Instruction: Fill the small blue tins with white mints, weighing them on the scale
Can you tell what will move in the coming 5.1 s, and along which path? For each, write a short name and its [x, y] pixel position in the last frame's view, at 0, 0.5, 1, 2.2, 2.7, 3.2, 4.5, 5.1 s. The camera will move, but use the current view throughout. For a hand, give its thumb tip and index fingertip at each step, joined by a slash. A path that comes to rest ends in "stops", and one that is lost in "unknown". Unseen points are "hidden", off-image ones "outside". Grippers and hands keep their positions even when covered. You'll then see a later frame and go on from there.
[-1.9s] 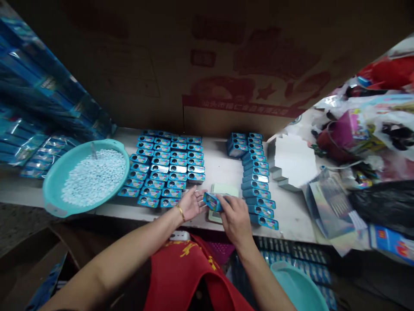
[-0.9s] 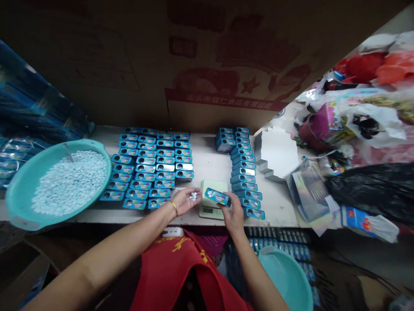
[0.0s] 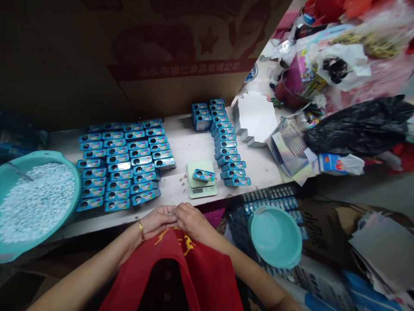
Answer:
small blue mint tin: [204, 175] [204, 175] [199, 176] [210, 182] [166, 181] stops
small blue mint tin: [202, 122] [202, 122] [202, 122] [202, 122] [202, 122] [202, 122] [202, 122] [197, 153]
handful of white mints: [172, 205] [174, 221] [154, 216] [152, 214] [151, 215] [156, 215] [142, 214] [139, 213]
left hand: [179, 218]/[185, 213] [179, 215]/[183, 212] [156, 209]/[159, 203] [153, 209]/[155, 202] [151, 211]/[154, 204] [157, 211]/[160, 205] [143, 210]/[145, 203] [142, 207]/[143, 201]
right hand: [178, 219]/[174, 215] [179, 215]/[174, 213] [203, 182]/[202, 170] [217, 188]/[213, 185] [216, 182]/[214, 176] [226, 185]/[223, 179] [193, 145]/[191, 137] [204, 153]/[198, 152]

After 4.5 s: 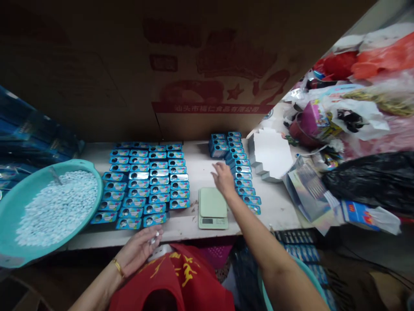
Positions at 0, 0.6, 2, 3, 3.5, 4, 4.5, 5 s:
small blue mint tin: [220, 150] [213, 180] [215, 205] [215, 205] [206, 211] [201, 233] [218, 209] [219, 205]
handful of white mints: [154, 239] [152, 237] [160, 259] [84, 223] hidden hidden hidden hidden
handful of white mints: hidden hidden hidden hidden hidden [186, 229] [184, 229] [186, 264]
left hand: [156, 234]/[158, 226] [156, 231]/[157, 224] [165, 243]/[167, 247] [99, 218]/[104, 213] [168, 218]/[178, 217] [188, 215]/[195, 213] [188, 221]/[191, 217] [192, 261]/[197, 248]
right hand: [212, 173]/[211, 165] [222, 183]/[215, 181] [166, 260]/[162, 257] [233, 221]/[234, 211] [217, 217]/[213, 205] [206, 241]/[193, 234] [221, 215]/[223, 204] [198, 259]/[191, 248]

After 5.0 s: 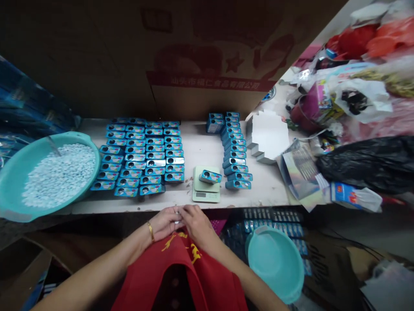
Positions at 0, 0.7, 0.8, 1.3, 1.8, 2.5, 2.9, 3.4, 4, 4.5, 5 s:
handful of white mints: [177, 222] [173, 226] [175, 224] hidden hidden [162, 216] [159, 217] [156, 222] [159, 222] [163, 222] [171, 211]
left hand: [182, 220]/[187, 210] [178, 228]/[186, 217] [178, 228]/[187, 217] [204, 190]/[208, 183] [196, 180]/[197, 173] [171, 207]/[172, 204] [167, 208]/[169, 204] [164, 213]/[166, 210] [168, 214]/[169, 209] [170, 215]/[173, 209] [180, 203]/[182, 198]
right hand: [187, 219]/[182, 210] [180, 226]/[176, 224] [181, 225]/[176, 221] [205, 189]/[201, 184] [222, 182]/[218, 179] [216, 179]/[212, 176] [220, 184]/[216, 181] [208, 185]/[208, 187] [208, 205]/[204, 202] [221, 188]/[228, 175] [221, 184]/[225, 172]

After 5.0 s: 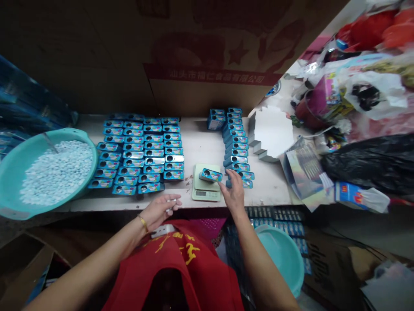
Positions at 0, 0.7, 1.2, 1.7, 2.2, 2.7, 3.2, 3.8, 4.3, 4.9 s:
small blue mint tin: [211, 175] [211, 175] [211, 175] [211, 175] [211, 175] [211, 175] [211, 175] [174, 185] stops
small blue mint tin: [217, 121] [217, 121] [217, 121] [217, 121] [217, 121] [217, 121] [217, 121] [217, 121] [214, 120] [210, 147]
small blue mint tin: [217, 112] [217, 112] [217, 112] [217, 112] [217, 112] [217, 112] [217, 112] [217, 112] [215, 111] [211, 141]
handful of white mints: [169, 211] [163, 215] [158, 217] [163, 211] [168, 205] [155, 211] [143, 217] [141, 223] [135, 224] [136, 224]
left hand: [178, 203]/[181, 197] [194, 177]/[195, 177] [166, 206]/[166, 204] [209, 171]/[208, 171] [178, 191]/[177, 191] [211, 174]/[209, 170] [148, 211]/[151, 201] [148, 214]/[149, 206] [142, 212]/[144, 208] [144, 212]/[145, 207]
right hand: [222, 183]/[226, 171] [235, 201]/[234, 193] [229, 189]/[233, 179] [233, 191]/[236, 182] [233, 194]/[234, 186] [235, 200]/[236, 191] [220, 186]/[227, 171] [182, 191]/[179, 180] [215, 126]/[215, 112] [215, 148]/[206, 133]

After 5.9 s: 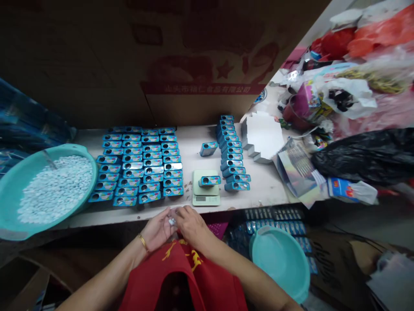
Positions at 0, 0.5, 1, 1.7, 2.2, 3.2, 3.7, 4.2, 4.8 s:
handful of white mints: [171, 221] [171, 228] [178, 224] [179, 224] [178, 227] hidden hidden hidden hidden
left hand: [172, 208]/[178, 208] [177, 213]/[183, 214] [181, 215]/[187, 215] [181, 211]/[189, 213] [180, 214]/[188, 216] [82, 193]/[70, 190] unknown
right hand: [177, 225]/[172, 216] [177, 232]/[173, 228] [209, 183]/[206, 180] [200, 204]/[196, 197] [184, 232]/[181, 229] [212, 194]/[210, 189] [214, 217]/[209, 212] [191, 219]/[186, 216] [191, 202]/[188, 199]

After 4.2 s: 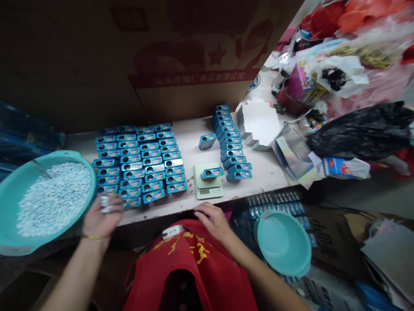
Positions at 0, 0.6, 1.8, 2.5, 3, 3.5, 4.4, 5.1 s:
small blue mint tin: [212, 174] [212, 174] [212, 174] [212, 174] [193, 154] [176, 125] [180, 128] [180, 128]
handful of white mints: [105, 204] hidden [194, 223] [185, 205] [153, 209] [132, 233] [178, 214] [175, 225]
right hand: [199, 213]/[193, 210] [196, 196]/[193, 193] [203, 210]/[194, 212] [195, 208]/[190, 209] [201, 155]/[192, 148] [187, 129]/[183, 119] [198, 188]/[192, 183] [190, 214]/[189, 218]

